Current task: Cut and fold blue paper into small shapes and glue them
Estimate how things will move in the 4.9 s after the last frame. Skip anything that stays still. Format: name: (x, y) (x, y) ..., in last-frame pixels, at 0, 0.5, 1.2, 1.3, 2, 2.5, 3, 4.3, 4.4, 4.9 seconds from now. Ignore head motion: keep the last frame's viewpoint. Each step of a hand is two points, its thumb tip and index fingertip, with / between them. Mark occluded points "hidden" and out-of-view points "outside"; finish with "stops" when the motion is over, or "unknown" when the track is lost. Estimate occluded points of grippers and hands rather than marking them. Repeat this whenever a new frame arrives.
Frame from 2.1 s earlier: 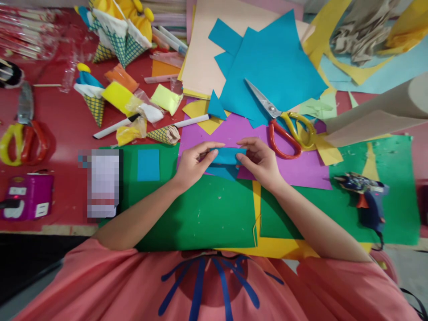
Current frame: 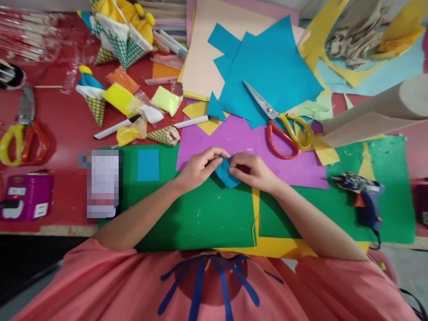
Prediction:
small creased blue paper square: (227, 172) (230, 162) (228, 162) (228, 163) (227, 165) (225, 167) (224, 168) (231, 156) stops
left hand: (223, 159)/(227, 157) (227, 159)/(217, 166) (226, 160)/(216, 165) (226, 160)/(216, 166) (224, 158)/(213, 166) (221, 154)/(213, 162) (219, 153)/(213, 160) (227, 160)/(216, 168) stops
right hand: (229, 170)/(236, 175) (235, 160)/(241, 168) (231, 163)/(238, 169) (232, 163)/(239, 170) (231, 164)/(237, 173) (230, 165)/(237, 174) (230, 166)/(238, 175) (235, 155)/(240, 166) (237, 153)/(241, 165) (238, 151)/(241, 163)

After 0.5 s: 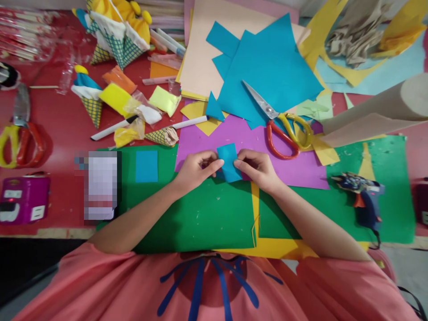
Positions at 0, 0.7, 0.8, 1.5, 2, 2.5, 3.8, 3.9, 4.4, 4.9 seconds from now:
small creased blue paper square: (229, 163) (227, 163) (227, 164) (226, 166) (224, 168) (223, 169) (230, 157) (231, 155) (231, 154) (233, 152)
left hand: (226, 160)/(216, 167) (225, 161)/(215, 166) (225, 161)/(215, 167) (223, 159)/(212, 167) (220, 155)/(212, 163) (218, 154)/(212, 161) (226, 161)/(215, 169) stops
right hand: (234, 161)/(240, 169) (230, 164)/(237, 170) (231, 164)/(238, 171) (230, 165)/(236, 174) (229, 166)/(236, 175) (229, 167)/(237, 176) (234, 156)/(239, 167) (236, 154)/(240, 165) (237, 152)/(240, 163) (239, 150)/(243, 161)

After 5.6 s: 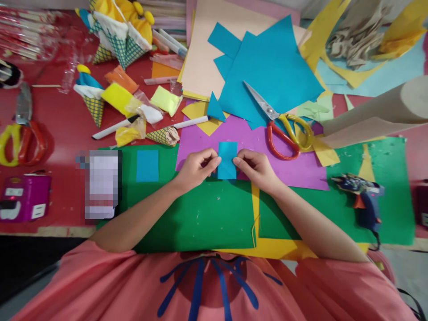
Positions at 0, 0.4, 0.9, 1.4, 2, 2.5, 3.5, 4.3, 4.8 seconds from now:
small creased blue paper square: (227, 160) (232, 154) (232, 153) (226, 165) (225, 168) (225, 164) (230, 164) (229, 164) (224, 157)
left hand: (223, 158)/(214, 167) (225, 160)/(216, 168) (224, 164)/(215, 172) (221, 163)/(212, 172) (216, 154)/(210, 166) (217, 151)/(210, 161) (231, 181)/(226, 147) (230, 180)/(228, 149) (219, 163)/(222, 144)
right hand: (233, 160)/(239, 169) (238, 153)/(240, 163) (238, 152)/(242, 163) (232, 164)/(238, 173) (230, 167)/(237, 175) (230, 166)/(235, 172) (229, 171)/(241, 180) (229, 171)/(239, 181) (234, 161)/(242, 172)

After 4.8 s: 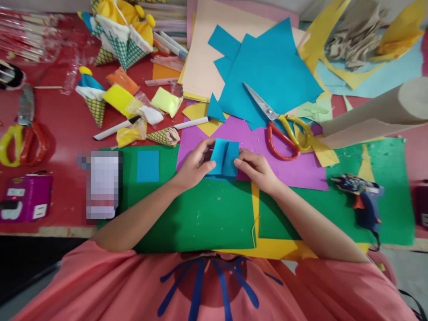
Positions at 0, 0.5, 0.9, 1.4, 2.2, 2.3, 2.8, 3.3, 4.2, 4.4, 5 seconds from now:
left hand: (219, 163)/(222, 144) (221, 154)/(217, 142) (219, 154)/(214, 137) (216, 154)/(215, 136) (224, 161)/(219, 140) (223, 161)/(220, 142) (222, 161)/(224, 148) (222, 159)/(224, 149) stops
right hand: (234, 162)/(242, 172) (234, 157)/(237, 148) (240, 163)/(220, 158) (230, 174)/(228, 160) (233, 160)/(237, 148) (232, 161)/(236, 140) (232, 160)/(231, 152) (232, 159)/(230, 153) (233, 158)/(234, 160) stops

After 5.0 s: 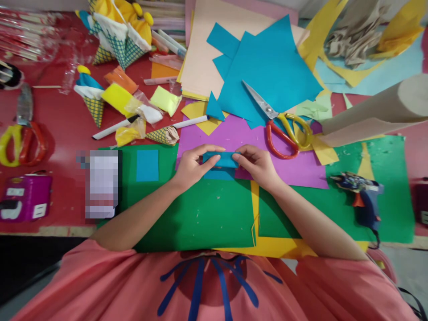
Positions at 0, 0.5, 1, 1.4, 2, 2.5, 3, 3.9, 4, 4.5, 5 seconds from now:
small creased blue paper square: (223, 160) (222, 159) (223, 159) (223, 163) (224, 169) (227, 159) (228, 159) (224, 162) (223, 164) stops
left hand: (222, 155)/(223, 150) (221, 156)/(221, 143) (222, 156)/(224, 150) (222, 159)/(225, 153) (224, 163)/(221, 144) (223, 162)/(221, 141) (221, 160)/(219, 142) (221, 155)/(217, 139) (222, 156)/(220, 141) (225, 160)/(224, 150) (224, 158)/(226, 148)
right hand: (232, 155)/(234, 160) (233, 155)/(234, 160) (233, 155)/(234, 160) (232, 158)/(232, 162) (229, 168)/(232, 171) (233, 158)/(238, 163) (232, 158)/(237, 164) (229, 163)/(234, 167) (228, 164)/(233, 169) (227, 169)/(233, 173) (225, 167)/(231, 174)

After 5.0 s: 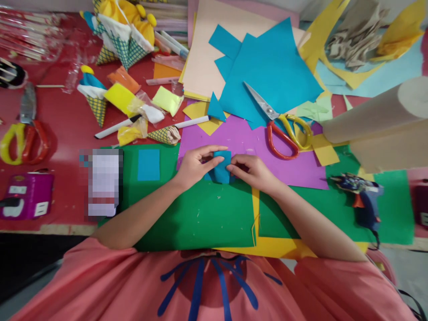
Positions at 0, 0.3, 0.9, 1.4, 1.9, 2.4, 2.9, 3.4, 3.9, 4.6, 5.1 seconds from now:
small creased blue paper square: (222, 167) (222, 167) (224, 165) (225, 163) (229, 158) (230, 156) (231, 154) (234, 149) (230, 156) (222, 167) (222, 155)
left hand: (226, 159)/(227, 149) (226, 158)/(227, 148) (220, 154)/(214, 132) (220, 153)/(214, 141) (222, 156)/(214, 165) (227, 158)/(211, 169) (228, 158)/(214, 168) (227, 158)/(217, 167) (223, 157)/(213, 167) (222, 157)/(210, 170) (219, 150)/(214, 160)
right hand: (226, 167)/(232, 174) (227, 168)/(232, 174) (228, 165)/(234, 173) (230, 163)/(236, 170) (233, 157)/(238, 167) (234, 155)/(237, 167) (236, 153)/(239, 162) (239, 149)/(242, 158) (235, 155)/(239, 164) (232, 165)/(232, 173) (234, 159)/(234, 164)

